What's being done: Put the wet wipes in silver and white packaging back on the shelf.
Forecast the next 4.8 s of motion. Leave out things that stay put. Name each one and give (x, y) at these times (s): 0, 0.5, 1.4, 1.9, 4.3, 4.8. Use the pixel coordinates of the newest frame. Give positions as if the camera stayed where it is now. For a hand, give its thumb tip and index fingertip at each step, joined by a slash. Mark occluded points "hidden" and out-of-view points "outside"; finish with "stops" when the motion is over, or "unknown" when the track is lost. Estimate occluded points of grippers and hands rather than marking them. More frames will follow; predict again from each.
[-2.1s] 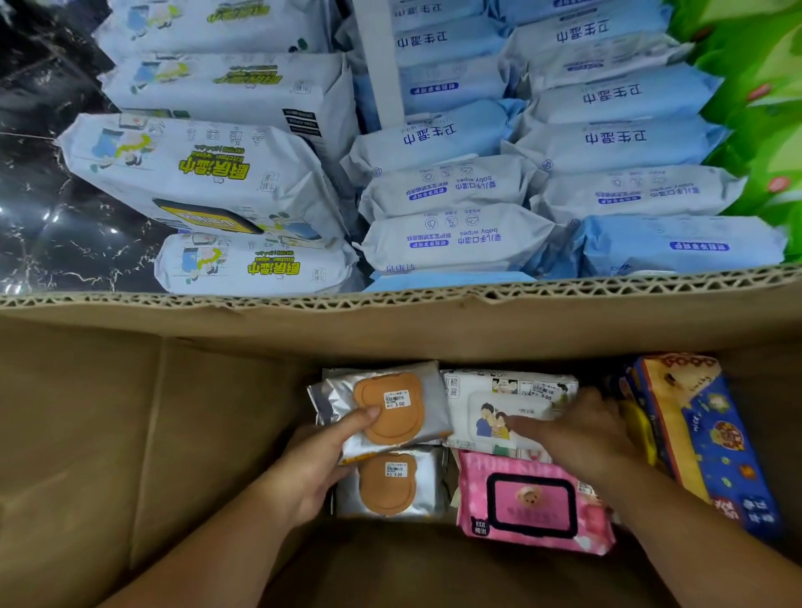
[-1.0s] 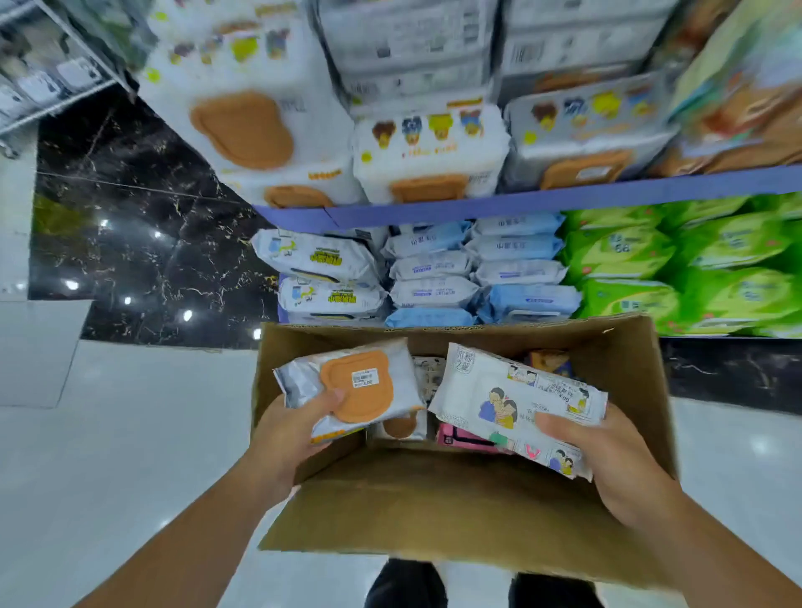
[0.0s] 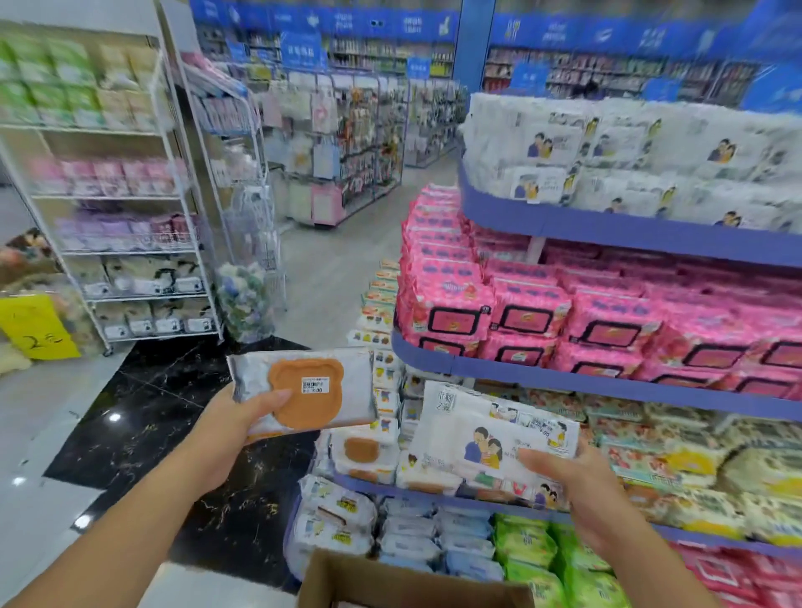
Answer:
silver wipes pack with brown lid: (305, 391) (370, 423) (342, 430) (351, 452) hidden hidden
white wipes pack with family picture: (496, 441) (524, 446) (483, 454) (478, 470) hidden hidden
left hand: (297, 399)/(295, 370) (369, 427)/(352, 410) (334, 429)/(323, 422) (346, 457)/(333, 442) unknown
right hand: (514, 460)/(522, 428) (532, 453)/(542, 433) (489, 460)/(504, 444) (482, 481)/(497, 451) unknown

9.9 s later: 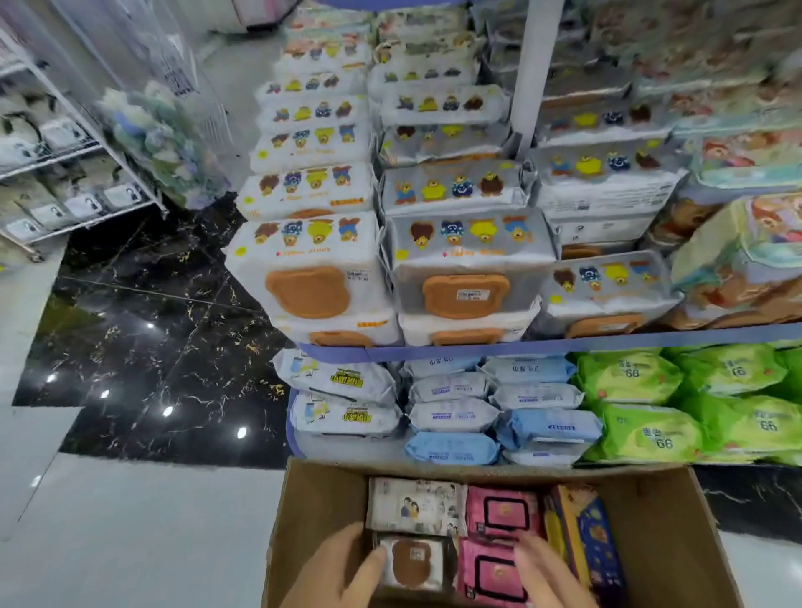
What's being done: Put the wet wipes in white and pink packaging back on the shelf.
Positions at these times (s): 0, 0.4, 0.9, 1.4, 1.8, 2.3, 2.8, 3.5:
white wipes pack with family picture: (416, 505) (416, 505) (416, 505) (416, 505) (433, 501) (440, 505) (443, 505) (444, 516)
pink wipes pack with black-rimmed lid: (494, 574) (494, 574) (494, 574) (489, 558) (490, 547) (492, 561) (494, 563) (504, 563)

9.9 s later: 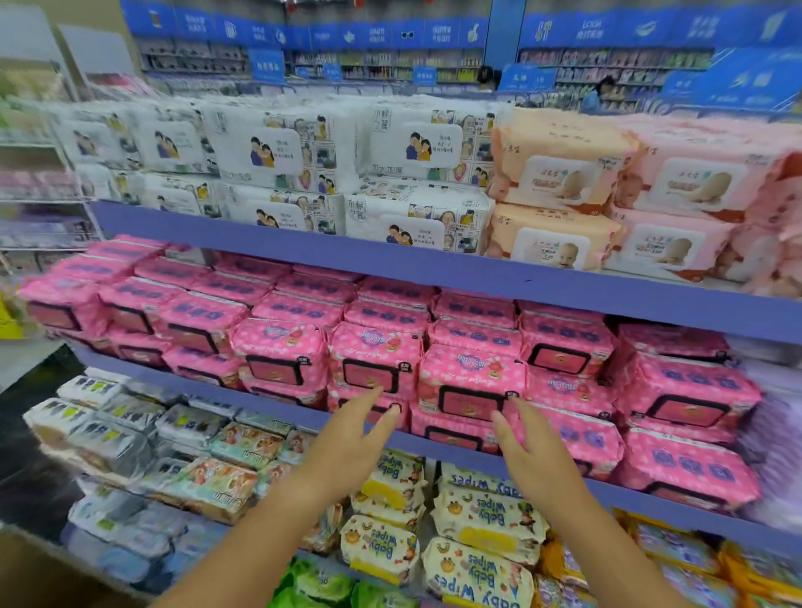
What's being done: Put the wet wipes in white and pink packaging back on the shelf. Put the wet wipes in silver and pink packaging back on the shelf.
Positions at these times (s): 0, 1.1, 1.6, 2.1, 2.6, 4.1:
left hand: (392, 412)/(376, 379) outside outside outside (67, 596)/(69, 603) outside
right hand: (485, 416)/(503, 392) outside outside outside/(23, 577) outside outside

